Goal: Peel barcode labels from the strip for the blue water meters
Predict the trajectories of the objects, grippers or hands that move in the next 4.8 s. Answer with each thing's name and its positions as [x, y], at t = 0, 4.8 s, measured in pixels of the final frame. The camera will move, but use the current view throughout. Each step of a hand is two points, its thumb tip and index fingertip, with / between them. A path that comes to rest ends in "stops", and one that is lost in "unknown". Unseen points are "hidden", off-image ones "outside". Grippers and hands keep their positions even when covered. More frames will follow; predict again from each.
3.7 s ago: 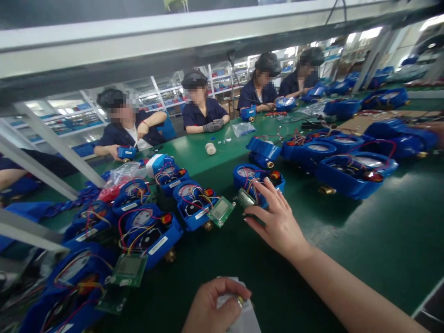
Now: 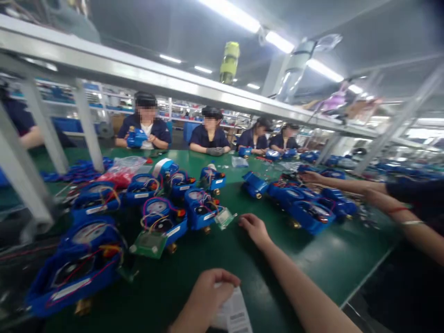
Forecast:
blue water meter with wires: [255, 186] [262, 217]
right hand: [240, 214]/[241, 218] [279, 207]/[276, 209]

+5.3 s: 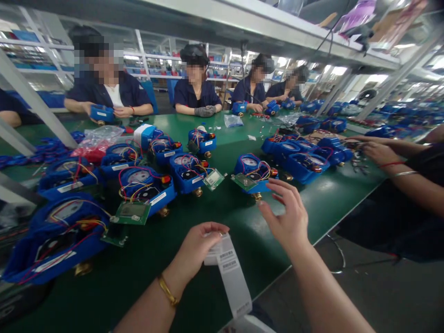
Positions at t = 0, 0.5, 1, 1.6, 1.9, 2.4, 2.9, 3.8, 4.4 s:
white barcode label strip: [229, 268] [229, 267] [230, 261] [242, 255] [243, 257] [240, 256] [239, 256] [234, 251] [235, 251]
single small barcode label: hidden hidden hidden hidden hidden hidden hidden [266, 236] [271, 178]
left hand: [224, 236]/[228, 232] [219, 228]/[220, 222] [212, 224]/[209, 206] [210, 217]/[206, 205] [238, 247]/[232, 220] [228, 235]/[221, 215] [238, 250]/[234, 224] [230, 237]/[220, 217] [228, 233]/[219, 217]
right hand: [259, 201]/[264, 189] [244, 285]/[232, 267] [247, 293]/[243, 278] [261, 290]/[253, 265] [256, 278]/[244, 253] [261, 276]/[250, 249] [258, 267]/[248, 256] [274, 231]/[270, 234] [269, 181]/[264, 181]

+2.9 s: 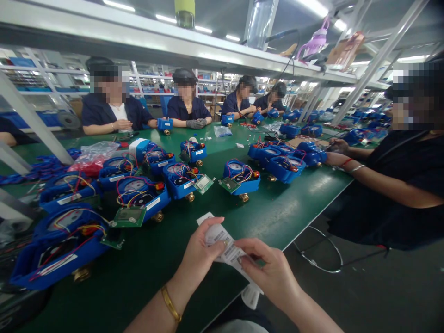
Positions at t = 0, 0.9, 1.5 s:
single small barcode label: hidden [249, 229] [255, 180]
left hand: [226, 244]/[223, 222] [219, 234]/[212, 218] [218, 230]/[211, 218]
right hand: [244, 258]/[235, 249] [255, 223]/[253, 227] [253, 183]/[249, 184]

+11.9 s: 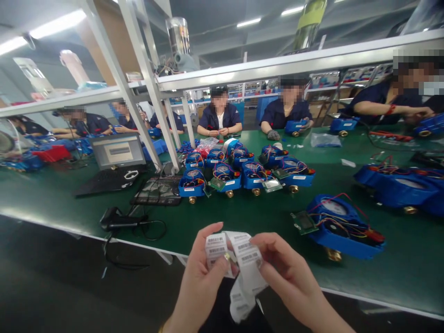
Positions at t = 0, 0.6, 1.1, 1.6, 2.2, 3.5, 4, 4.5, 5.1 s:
white barcode label strip: [239, 259] [246, 254] [243, 246] [253, 254] [247, 238] [246, 242] [252, 238] [252, 241] [245, 240]
left hand: [227, 252]/[219, 228] [229, 254]/[216, 223] [229, 258]/[217, 223] [220, 243]/[214, 223] [232, 258]/[228, 232] unknown
right hand: [260, 259]/[252, 248] [267, 268]/[258, 254] [273, 272]/[257, 257] [271, 265]/[258, 252] [254, 249]/[250, 244] [253, 255]/[248, 253] [255, 255]/[252, 256] [261, 256]/[256, 259] [254, 255]/[251, 260]

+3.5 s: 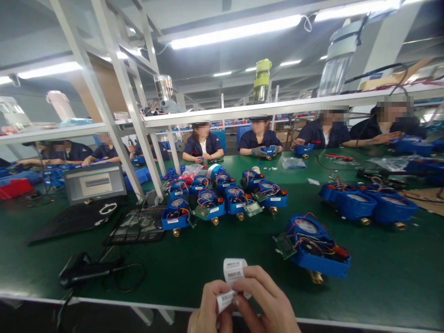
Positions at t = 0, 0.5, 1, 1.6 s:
right hand: [240, 293]/[235, 292] [241, 294]/[238, 295] [247, 293]/[242, 298] [242, 293]/[239, 300]

